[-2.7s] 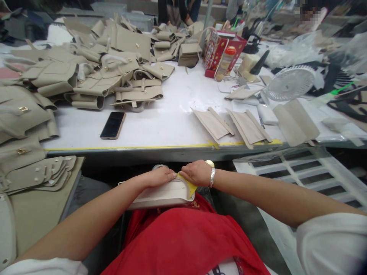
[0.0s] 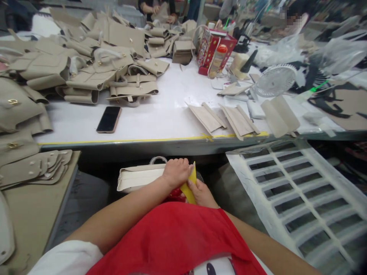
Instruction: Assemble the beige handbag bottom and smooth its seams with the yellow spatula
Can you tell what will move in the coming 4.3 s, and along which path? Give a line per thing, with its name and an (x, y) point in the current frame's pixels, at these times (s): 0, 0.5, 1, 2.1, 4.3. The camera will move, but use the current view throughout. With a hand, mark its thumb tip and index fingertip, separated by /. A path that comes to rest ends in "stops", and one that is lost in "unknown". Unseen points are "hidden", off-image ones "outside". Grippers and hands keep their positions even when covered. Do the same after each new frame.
yellow spatula: (189, 189) (207, 191) (155, 169) (142, 149) (194, 190)
beige handbag body: (150, 178) (145, 190) (140, 188) (142, 178) (150, 189)
left hand: (193, 167)/(187, 165) (114, 163)/(119, 155) (100, 174)/(125, 168) (107, 173)/(125, 174) (119, 179)/(125, 174)
right hand: (187, 180)/(188, 185) (206, 185)/(208, 193) (138, 165)/(149, 160) (108, 167)/(126, 168) (194, 195)/(186, 197)

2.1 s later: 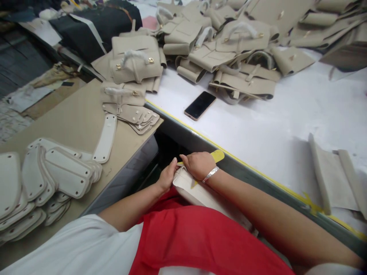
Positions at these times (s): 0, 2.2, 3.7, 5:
yellow spatula: (214, 157) (246, 247) hidden (201, 180)
beige handbag body: (209, 200) (227, 242) (217, 214) (222, 209)
left hand: (175, 159)/(185, 168) (188, 181)/(191, 176) (178, 159)/(191, 165) (185, 152)/(193, 155)
right hand: (181, 156)/(190, 164) outside/(239, 260) unknown

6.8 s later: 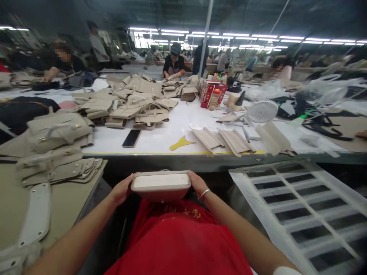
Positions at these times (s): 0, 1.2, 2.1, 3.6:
beige handbag body: (161, 184) (161, 183) (163, 181) (169, 171)
left hand: (136, 175)/(141, 173) (133, 176)/(140, 171) (143, 194)/(151, 171) unknown
right hand: (188, 169)/(183, 171) (187, 171)/(183, 172) (183, 194)/(177, 170) (185, 177)/(181, 170)

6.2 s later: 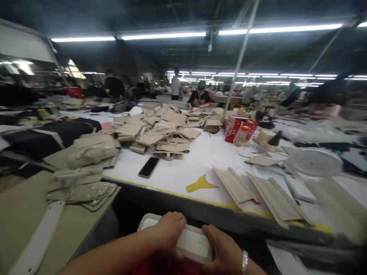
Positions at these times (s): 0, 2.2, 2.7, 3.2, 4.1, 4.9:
beige handbag body: (182, 241) (174, 246) stops
beige studded bottom panel: (39, 238) hidden hidden hidden (167, 236) (172, 236)
right hand: (206, 273)/(200, 232) outside outside outside (206, 241)/(210, 255) (207, 244)/(210, 256)

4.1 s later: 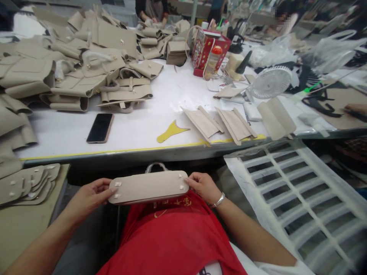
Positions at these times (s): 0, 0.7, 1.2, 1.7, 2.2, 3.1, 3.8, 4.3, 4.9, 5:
beige studded bottom panel: (149, 187) (155, 185) (149, 186) (150, 191) (153, 186) (149, 186) (141, 188) (148, 187) stops
left hand: (120, 188)/(118, 185) (147, 194)/(143, 172) (182, 195)/(181, 174) unknown

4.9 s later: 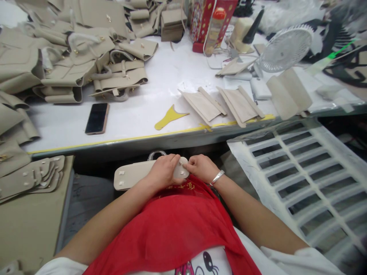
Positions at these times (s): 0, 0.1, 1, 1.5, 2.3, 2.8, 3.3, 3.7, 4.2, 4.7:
beige handbag body: (155, 157) (155, 157) (155, 157) (155, 157) (155, 157) (155, 157) (155, 157) (155, 157) (162, 184) (165, 184)
beige studded bottom panel: (146, 173) (146, 173) (146, 172) (148, 171) (137, 172) (146, 170) (145, 171) (149, 168) (143, 172) (153, 172)
left hand: (182, 179)/(181, 160) (183, 179)/(181, 160) (181, 178)/(179, 158) (184, 179)/(181, 160) (109, 177)/(110, 183) (109, 177)/(109, 183) (108, 178)/(108, 183) (110, 177)/(109, 182) (119, 178)/(122, 161) (149, 187)/(147, 163)
right hand: (184, 165)/(191, 171) (184, 165)/(191, 171) (184, 166)/(189, 173) (186, 166)/(191, 173) (126, 185)/(125, 160) (119, 187)/(118, 167) (115, 187)/(116, 167) (122, 188)/(124, 166) (164, 168)/(164, 156) (175, 167)/(175, 159)

